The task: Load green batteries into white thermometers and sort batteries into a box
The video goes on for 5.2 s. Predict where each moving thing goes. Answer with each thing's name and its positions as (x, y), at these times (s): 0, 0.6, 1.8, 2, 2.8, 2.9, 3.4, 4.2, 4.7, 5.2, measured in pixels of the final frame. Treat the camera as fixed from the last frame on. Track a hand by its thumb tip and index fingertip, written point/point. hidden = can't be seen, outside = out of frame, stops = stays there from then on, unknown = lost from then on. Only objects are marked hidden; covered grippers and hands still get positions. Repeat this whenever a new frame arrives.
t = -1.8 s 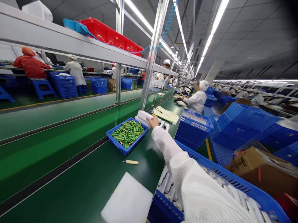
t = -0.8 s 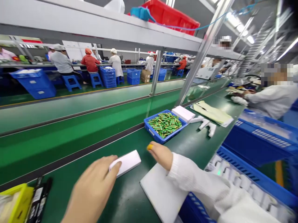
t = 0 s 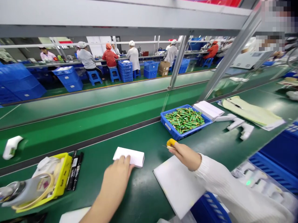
craft knife with cream handle: (170, 148) (142, 149) hidden hidden (142, 167) (141, 166) (149, 154) (151, 160) (189, 115) hidden
wrapped pair of green batteries: hidden hidden hidden hidden (133, 159) (132, 159) (136, 169) (142, 177) hidden hidden
left hand: (130, 164)/(131, 159) (125, 166)/(130, 155) (124, 160)/(125, 155) (125, 160)/(126, 158) (131, 162)/(128, 157) (133, 164)/(129, 159) (136, 175)/(133, 173) (134, 172)/(142, 171) (118, 158)/(120, 156) (120, 162)/(123, 158)
right hand: (169, 148)/(170, 151) (140, 149)/(141, 154) (140, 158)/(134, 153) (142, 156)/(142, 159) (137, 168)/(135, 170) (138, 166)/(135, 167) (147, 150)/(147, 156) (142, 175)/(142, 174) (181, 118)/(182, 116) (178, 125)/(177, 117)

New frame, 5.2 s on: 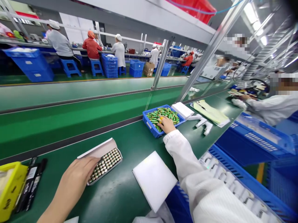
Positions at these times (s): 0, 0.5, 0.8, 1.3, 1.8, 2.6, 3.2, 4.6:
craft knife with cream handle: hidden hidden hidden hidden (122, 174) (121, 179) (121, 179) (144, 149)
wrapped pair of green batteries: hidden hidden hidden (102, 162) (114, 168) (113, 170) (112, 170) (99, 184)
left hand: (95, 166)/(99, 161) (101, 164)/(101, 165) (102, 163)/(102, 166) (97, 161)/(98, 154) (112, 175)/(111, 168) (111, 178)/(108, 172) (103, 182)/(110, 182) (100, 187)/(101, 183)
right hand: (157, 124)/(157, 117) (160, 116)/(162, 113) (158, 119)/(157, 117) (145, 141)/(144, 148) (119, 173)/(124, 185) (118, 177)/(125, 189) (118, 178)/(125, 193) (140, 148)/(138, 155)

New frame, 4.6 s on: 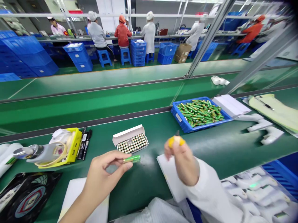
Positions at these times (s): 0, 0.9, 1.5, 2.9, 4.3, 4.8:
craft knife with cream handle: (177, 141) (203, 115) (177, 129) (155, 161) (153, 162) (151, 161)
wrapped pair of green batteries: hidden hidden hidden (141, 152) (145, 155) (146, 156)
left hand: (134, 162)/(134, 159) (124, 143)/(126, 141) (132, 146)/(131, 144) (137, 154)/(135, 147) (137, 159)/(142, 158) (139, 170)/(150, 167)
right hand: (173, 139)/(168, 145) (189, 117)/(190, 115) (169, 130)/(166, 124) (151, 163)/(154, 173) (151, 161)/(156, 174) (151, 160)/(155, 171)

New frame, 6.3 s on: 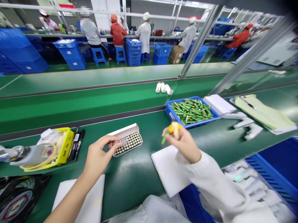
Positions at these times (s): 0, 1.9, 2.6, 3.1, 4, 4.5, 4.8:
white cardboard battery box: (126, 141) (221, 142) (217, 137) stops
craft knife with cream handle: (176, 129) (245, 157) hidden hidden hidden hidden hidden
white thermometer: (158, 88) (158, 88) (158, 88) (125, 86) (113, 108) (123, 128) (128, 130)
white thermometer: (163, 87) (163, 87) (163, 87) (126, 83) (120, 104) (134, 125) (134, 125)
white thermometer: (169, 89) (169, 89) (169, 89) (132, 87) (132, 108) (148, 128) (148, 128)
right hand: (163, 135)/(166, 133) (226, 150)/(234, 156) (155, 110)/(156, 105) (129, 95)/(128, 94) (128, 121)/(125, 116) (172, 108)/(171, 107) (181, 107)/(184, 105)

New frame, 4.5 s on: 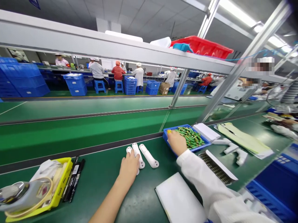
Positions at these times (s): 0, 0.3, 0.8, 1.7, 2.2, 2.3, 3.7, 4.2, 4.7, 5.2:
white thermometer: (131, 157) (130, 159) (125, 142) (108, 152) (100, 149) (100, 149) (107, 141) (115, 135) (110, 143) (116, 142)
green battery: hidden hidden hidden (115, 151) (109, 154) (109, 154) hidden hidden hidden hidden
left hand: (136, 161)/(139, 156) (140, 170)/(135, 157) (130, 145)/(128, 131) (93, 134)/(101, 130) (85, 131)/(96, 129) (86, 131)/(97, 129) (85, 134)/(97, 128) (110, 132)/(107, 123) (99, 137)/(113, 132) (115, 131)/(123, 131)
right hand: (169, 136)/(168, 135) (176, 135)/(179, 133) (180, 133)/(180, 133) (120, 149)/(118, 149) (110, 163)/(110, 165) (109, 164)/(110, 164) (119, 149)/(114, 141) (124, 140)/(122, 136) (123, 146)/(117, 141) (171, 133)/(176, 132)

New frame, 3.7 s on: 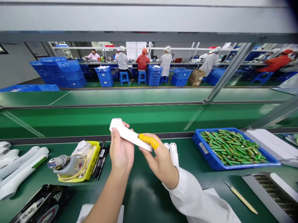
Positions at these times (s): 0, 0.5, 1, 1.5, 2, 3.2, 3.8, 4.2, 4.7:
white thermometer: (130, 134) (139, 129) (133, 138) (141, 137) (137, 127) (130, 120) stops
white thermometer: (166, 147) (166, 147) (166, 147) (166, 147) (166, 147) (134, 147) (120, 146) stops
green battery: hidden hidden hidden hidden hidden (190, 121) (134, 160) (145, 156) (133, 162)
green battery: hidden hidden hidden hidden hidden (194, 131) (145, 165) (158, 157) (142, 162)
left hand: (110, 125)/(120, 120) (134, 127)/(131, 115) (123, 133)/(137, 127) (139, 126)/(147, 126) (139, 130)/(138, 124) (126, 122)/(129, 119) (106, 122)/(114, 119) (109, 124)/(116, 119) (105, 125)/(113, 121)
right hand: (142, 147)/(138, 137) (150, 139)/(146, 132) (149, 146)/(141, 137) (206, 134)/(213, 134) (209, 134)/(209, 133) (199, 120)/(193, 122) (139, 166)/(146, 173) (142, 154)/(145, 157) (129, 172)/(137, 164)

